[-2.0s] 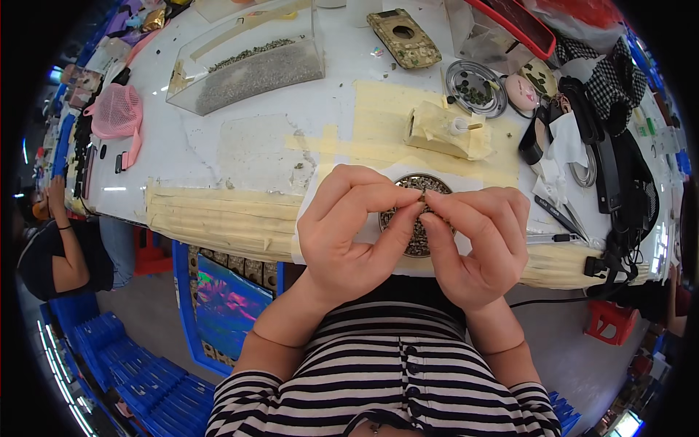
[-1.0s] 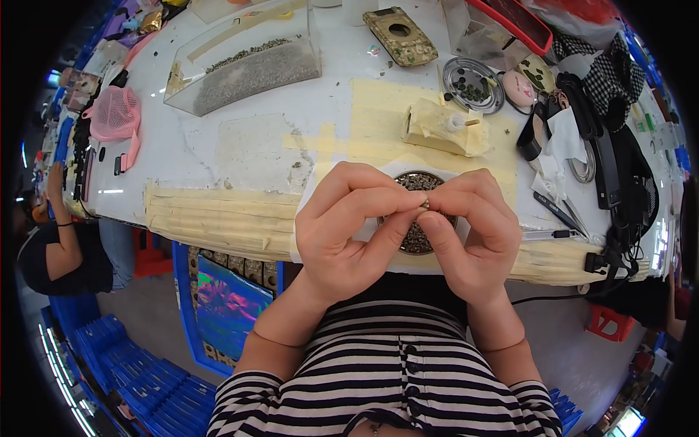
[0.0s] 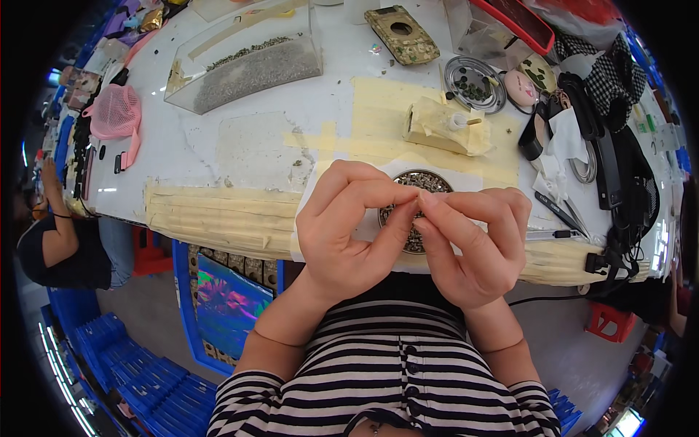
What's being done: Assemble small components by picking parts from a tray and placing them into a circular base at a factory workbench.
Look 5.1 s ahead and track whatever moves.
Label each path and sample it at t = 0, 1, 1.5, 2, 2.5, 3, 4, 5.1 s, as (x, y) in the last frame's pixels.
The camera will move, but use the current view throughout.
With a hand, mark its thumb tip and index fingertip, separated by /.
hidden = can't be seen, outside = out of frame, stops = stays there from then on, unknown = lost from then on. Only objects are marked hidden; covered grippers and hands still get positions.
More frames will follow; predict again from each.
left hand: (406, 198)/(409, 187) (408, 203)/(412, 189) (410, 201)/(414, 191) (413, 205)/(418, 195) (409, 202)/(411, 190) (410, 202)/(409, 191) (291, 167)/(286, 149) (359, 185)/(370, 159)
right hand: (415, 220)/(425, 194) (419, 215)/(426, 192) (417, 217)/(426, 197) (416, 220)/(426, 200) (418, 216)/(430, 192) (415, 215)/(429, 192) (437, 212)/(444, 195) (411, 217)/(418, 201)

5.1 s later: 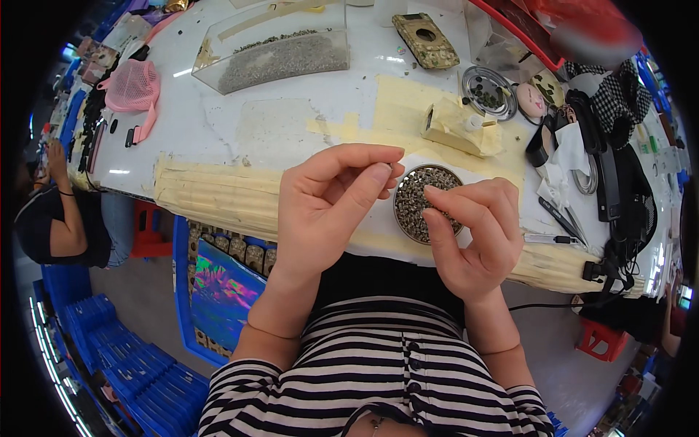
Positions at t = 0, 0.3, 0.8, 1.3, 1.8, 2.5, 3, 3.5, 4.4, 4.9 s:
small wooden applicator stick: (490, 123) (490, 123) (490, 123) (490, 123) (490, 123) (490, 123) (490, 123) (491, 124) (477, 165) (478, 164)
left hand: (379, 172)/(391, 149) (411, 199)/(421, 179) (414, 207)/(421, 182) (422, 206)/(431, 179) (423, 205)/(423, 184) (414, 191)/(412, 174) (415, 191)/(416, 174) (414, 188)/(419, 168) unknown
right hand: (425, 208)/(434, 192) (427, 201)/(440, 191) (428, 198)/(439, 191) (431, 192)/(443, 190) (436, 194)/(446, 187) (434, 199)/(439, 180) (437, 196)/(442, 177) (494, 135)/(499, 124) (473, 160)/(479, 164) (476, 159)/(481, 162)

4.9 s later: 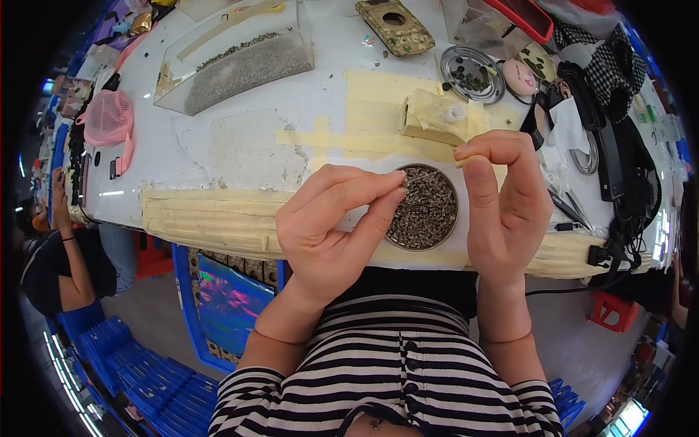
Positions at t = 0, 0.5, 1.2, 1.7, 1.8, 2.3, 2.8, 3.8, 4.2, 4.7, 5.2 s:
small wooden applicator stick: (462, 163) (473, 110) (470, 116) stops
tiny olive component: (404, 185) (399, 184) (405, 193) (411, 199) (409, 197) (412, 203) (407, 199) (409, 201) (409, 201) (406, 196) hidden
left hand: (393, 194)/(395, 174) (390, 195)/(388, 174) (393, 199)/(395, 183) (396, 207)/(401, 189) (394, 204)/(399, 187) (398, 209)/(404, 194) (396, 207)/(400, 189) (397, 206)/(400, 188) (396, 206)/(400, 192) (396, 206)/(397, 190) (393, 200)/(394, 185)
right hand: (459, 156)/(466, 159) (492, 112)/(499, 102) (411, 206)/(419, 189) (403, 219)/(408, 199) (406, 214)/(414, 194) (403, 222)/(411, 198) (405, 219)/(414, 196) (405, 222)/(408, 202) (403, 220)/(409, 192) stops

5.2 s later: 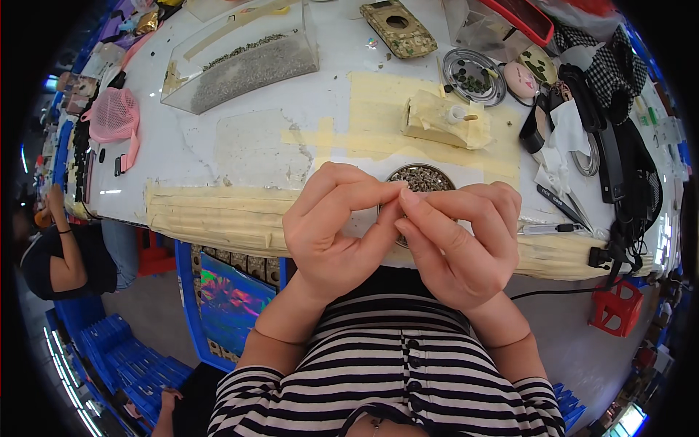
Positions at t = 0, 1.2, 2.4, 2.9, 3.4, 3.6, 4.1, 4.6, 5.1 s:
tiny olive component: hidden (408, 196) (406, 194) (414, 199) (410, 195) (416, 203) (413, 193) (416, 205) (425, 214)
left hand: (395, 199)/(397, 184) (397, 201)/(395, 187) (397, 203)/(398, 186) (399, 205)/(403, 189) (393, 202)/(398, 188) (397, 207)/(406, 194) (398, 200)/(398, 186) (400, 213)/(408, 197) (403, 217)/(414, 209)
right hand: (406, 216)/(410, 192) (404, 220)/(412, 195) (416, 206)/(411, 190) (415, 209)/(419, 192) (412, 215)/(412, 188) (415, 216)/(409, 193) (412, 210)/(421, 191) (421, 214)/(417, 198) (430, 223)/(422, 206)

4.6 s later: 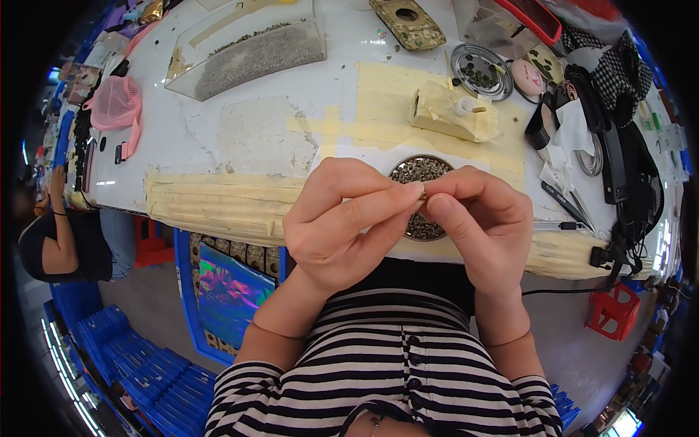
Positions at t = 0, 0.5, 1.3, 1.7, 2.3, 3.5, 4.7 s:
left hand: (405, 204)/(415, 187) (409, 208)/(421, 199) (406, 197)/(411, 183) (404, 194)/(408, 178) (406, 191)/(407, 176) (409, 197)/(414, 183) (403, 191)/(405, 174)
right hand: (427, 205)/(424, 188) (437, 213)/(429, 196) (419, 204)/(426, 185) (420, 200)/(431, 192) (421, 203)/(426, 180) (419, 202)/(428, 183) (411, 207)/(420, 181)

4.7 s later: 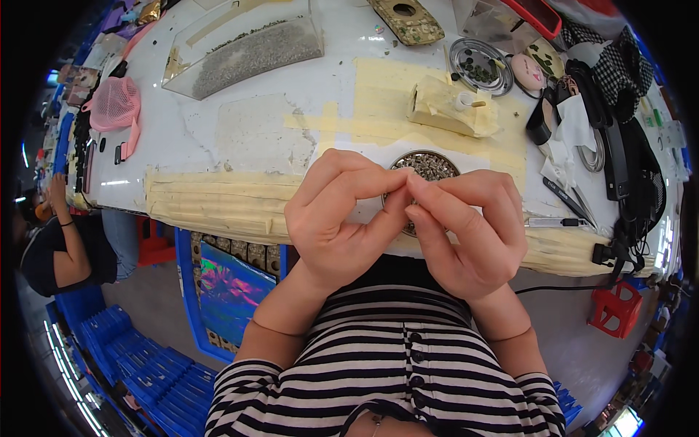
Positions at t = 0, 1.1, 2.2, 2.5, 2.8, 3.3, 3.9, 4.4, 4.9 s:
left hand: (402, 187)/(404, 170) (413, 194)/(417, 173) (403, 184)/(404, 165) (406, 189)/(408, 169) (408, 189)/(409, 168) (367, 163)/(381, 126) (257, 61)/(281, 41) (254, 76)/(264, 59) (241, 44)/(246, 39)
right hand: (410, 203)/(419, 176) (426, 186)/(429, 181) (417, 195)/(425, 174) (422, 195)/(426, 173) (426, 192)/(428, 172) (468, 181)/(468, 167) (450, 186)/(451, 178) (446, 189)/(447, 180) (443, 192)/(442, 181)

